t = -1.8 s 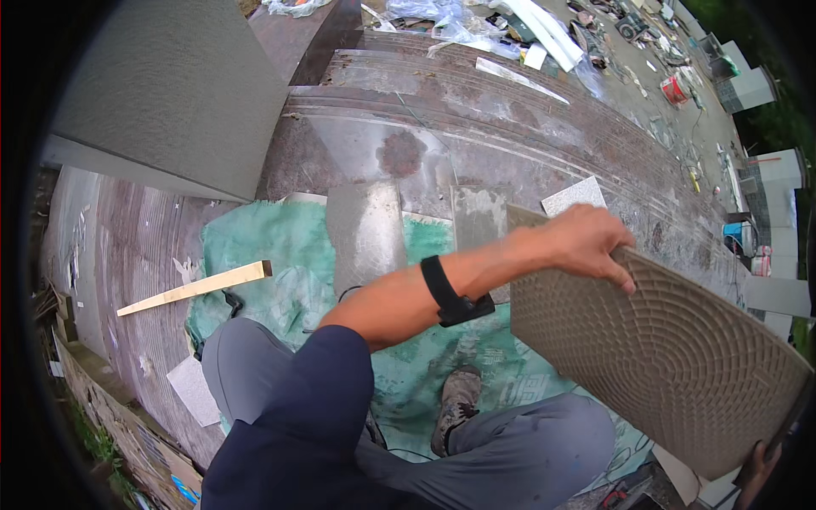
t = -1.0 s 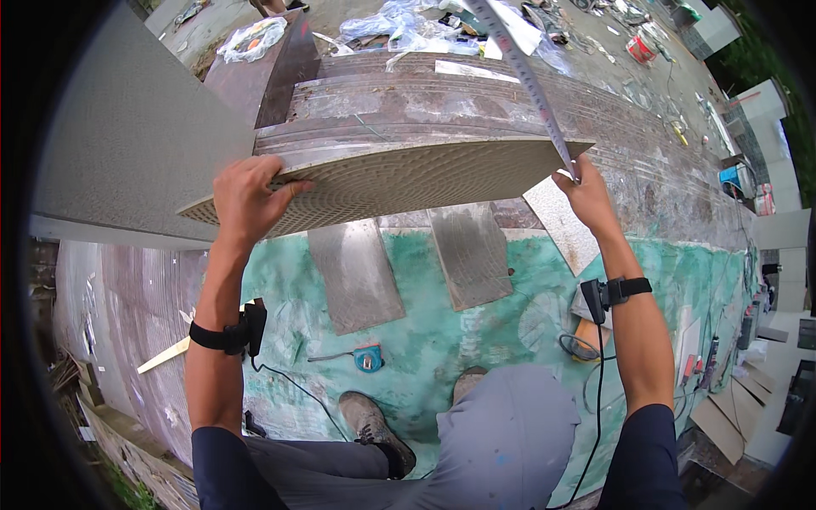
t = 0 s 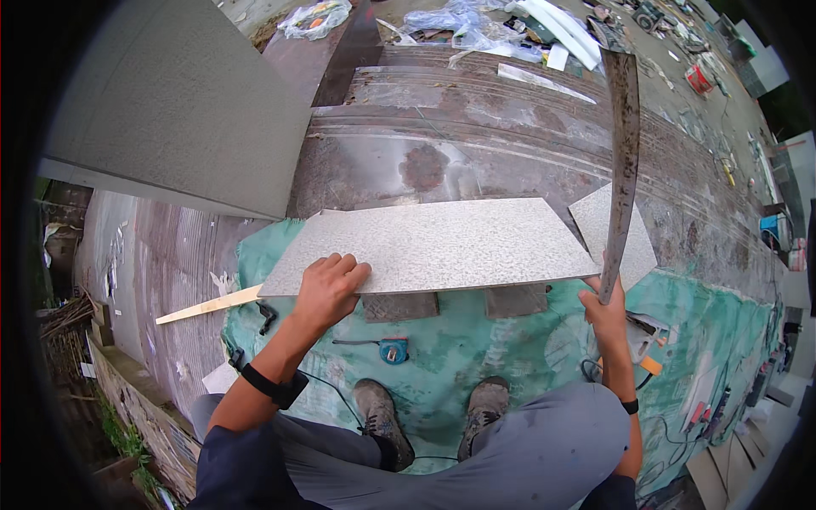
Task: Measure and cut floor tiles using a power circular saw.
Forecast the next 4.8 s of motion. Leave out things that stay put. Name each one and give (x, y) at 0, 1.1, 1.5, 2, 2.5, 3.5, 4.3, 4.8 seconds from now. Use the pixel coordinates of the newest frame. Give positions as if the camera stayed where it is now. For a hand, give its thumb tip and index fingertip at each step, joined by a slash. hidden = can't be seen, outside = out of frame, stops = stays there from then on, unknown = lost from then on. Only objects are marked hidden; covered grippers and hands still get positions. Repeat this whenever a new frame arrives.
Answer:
large rectangular speckled tile: (433, 245) (459, 248) (455, 249) (448, 251) (446, 254) (457, 270) stops
small speckled tile piece: (609, 237) (609, 237) (609, 237) (614, 237) (613, 235) (664, 211) (421, 245) (466, 227)
long steel ruler: (622, 191) (777, 199) (686, 205) (642, 230) (641, 230) (661, 186) (522, 112) (579, 125)
left hand: (350, 287)/(359, 276) (432, 312)/(455, 298) (421, 306)/(436, 284) (350, 298)/(329, 282) (348, 298)/(326, 282) (379, 268)/(364, 236) (439, 234)/(440, 241) (417, 212)/(434, 228)
right hand: (585, 295)/(602, 259) (738, 216)/(725, 195) (696, 250)/(698, 253) (633, 243)/(649, 237) (630, 244)/(650, 234) (678, 233)/(689, 234) (561, 213)/(593, 216) (627, 191)/(641, 197)

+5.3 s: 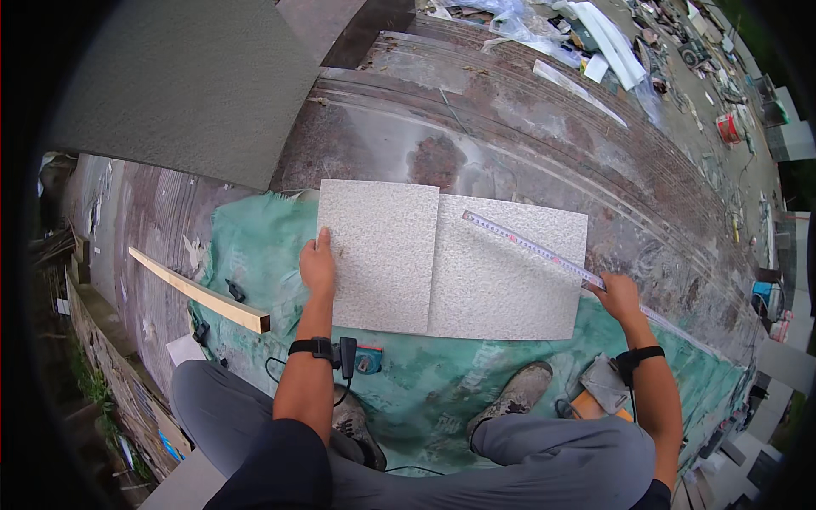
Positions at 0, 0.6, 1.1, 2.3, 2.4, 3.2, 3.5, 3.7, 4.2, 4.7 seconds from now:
small speckled tile piece: (379, 258) (362, 263) (356, 268) (347, 262) (348, 262) (369, 267) (370, 267) (371, 267) (363, 265) (363, 264)
long steel ruler: (580, 272) (579, 259) (578, 232) (579, 223) stops
left hand: (320, 229)/(319, 249) (325, 236)/(307, 247) (336, 252)/(304, 244) (356, 250)/(320, 223) (357, 250)/(321, 223) (387, 225)/(375, 181) (390, 227)/(384, 188) (389, 228)/(383, 189) (380, 227)/(378, 187) (378, 227)/(378, 188)
right hand: (591, 289)/(606, 288) (606, 275)/(611, 266) (602, 238)/(610, 240) (589, 227)/(584, 221) (590, 226)/(584, 220) (596, 225)/(589, 219) (595, 223)/(589, 216) stops

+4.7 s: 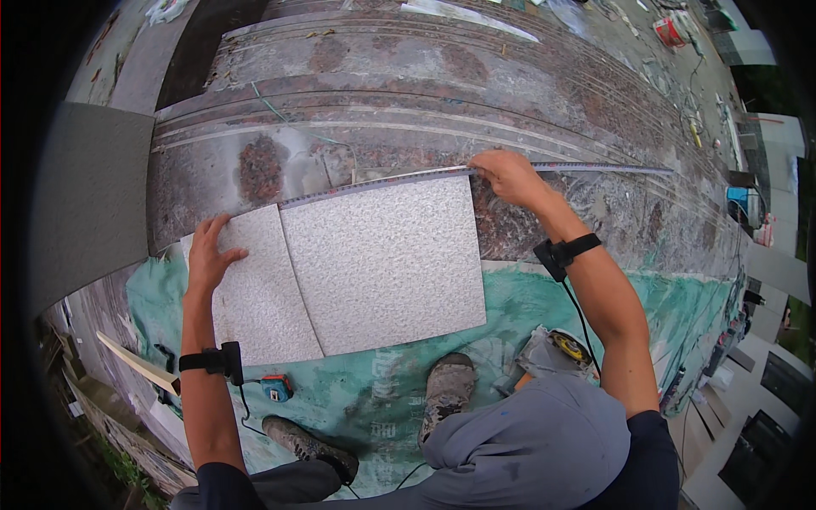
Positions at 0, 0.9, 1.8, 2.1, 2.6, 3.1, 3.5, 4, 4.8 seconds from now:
long steel ruler: (472, 170) (472, 169) (501, 293) (494, 314) stops
right hand: (481, 170)/(472, 166) (482, 171)/(473, 166) (517, 288)/(510, 284) (506, 313)/(500, 308) (501, 316)/(494, 312) stops

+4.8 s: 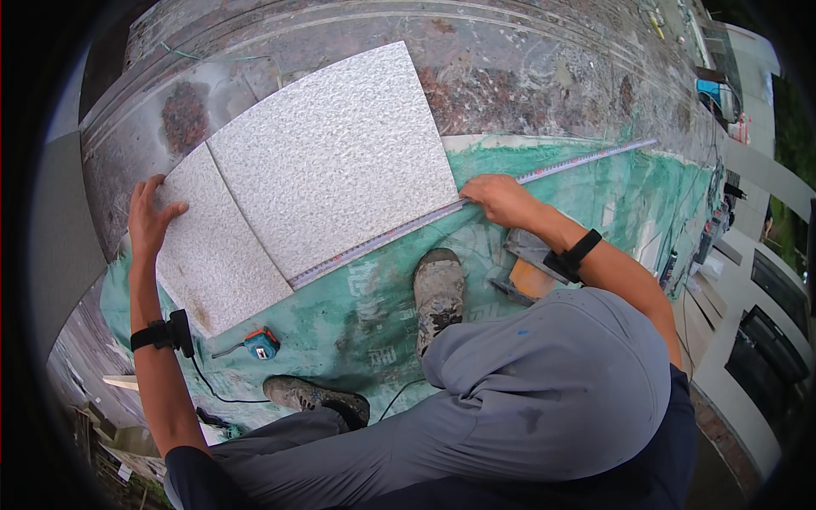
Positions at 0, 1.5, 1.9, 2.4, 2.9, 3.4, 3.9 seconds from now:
long steel ruler: (464, 203) (468, 179) (442, 50) (414, 43) stops
right hand: (481, 202)/(468, 198) (494, 173)/(477, 168) (468, 50)/(455, 44) (432, 41)/(418, 37) (428, 41)/(412, 37) stops

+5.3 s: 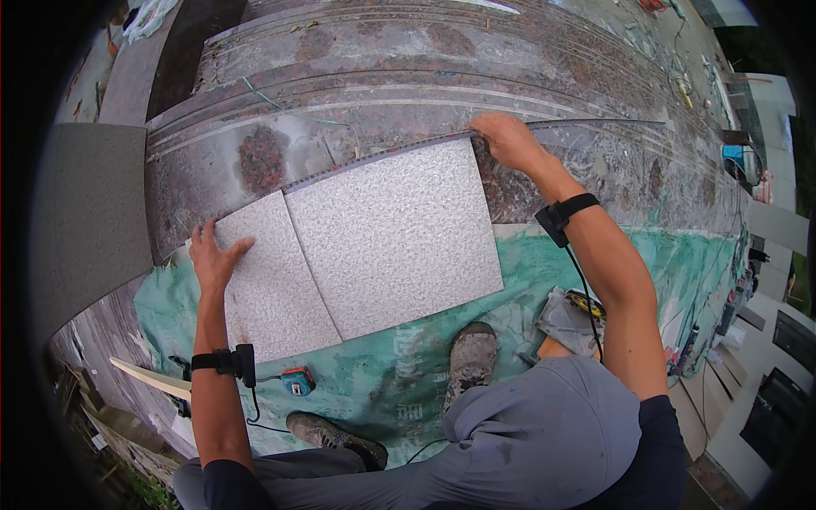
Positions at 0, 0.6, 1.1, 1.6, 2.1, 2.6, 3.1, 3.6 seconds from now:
long steel ruler: (471, 133) (471, 133) (470, 132) (470, 133) (498, 185) (510, 273) (511, 284) (506, 284)
right hand: (486, 133)/(471, 125) (486, 133)/(471, 125) (487, 133)/(471, 125) (492, 134)/(471, 125) (521, 185)/(509, 179) (524, 270)/(514, 267) (524, 282)/(512, 279) (522, 283)/(511, 279)

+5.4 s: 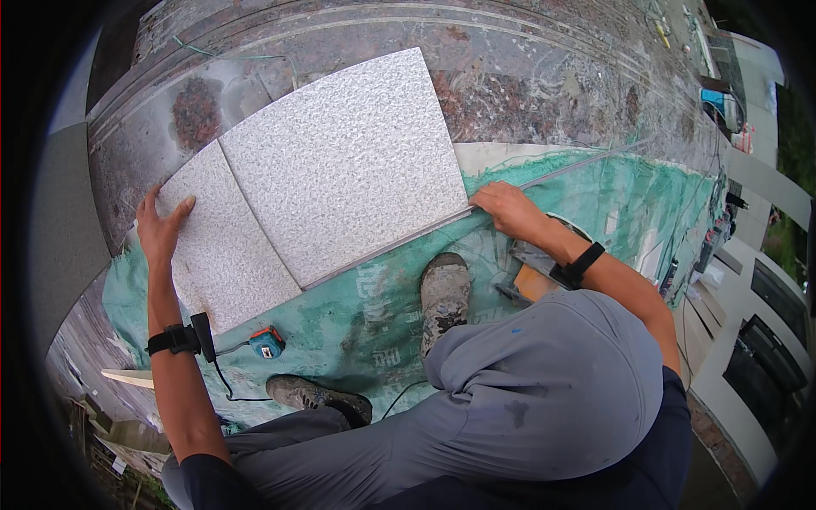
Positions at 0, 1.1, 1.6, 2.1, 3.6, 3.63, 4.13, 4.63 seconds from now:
long steel ruler: (472, 209) (469, 209) (462, 186) (312, 22) outside (537, 5) stops
orange and grey circular saw: (537, 272) (537, 272) (537, 272) (537, 272) (537, 272) (537, 272) (548, 255) (540, 272)
right hand: (492, 208)/(476, 205) (490, 209)/(476, 204) (498, 187)/(482, 182) (463, 54)/(445, 47) (555, 64)/(554, 47) (577, 83)/(578, 66) (597, 251)/(587, 249) (581, 293)/(580, 285)

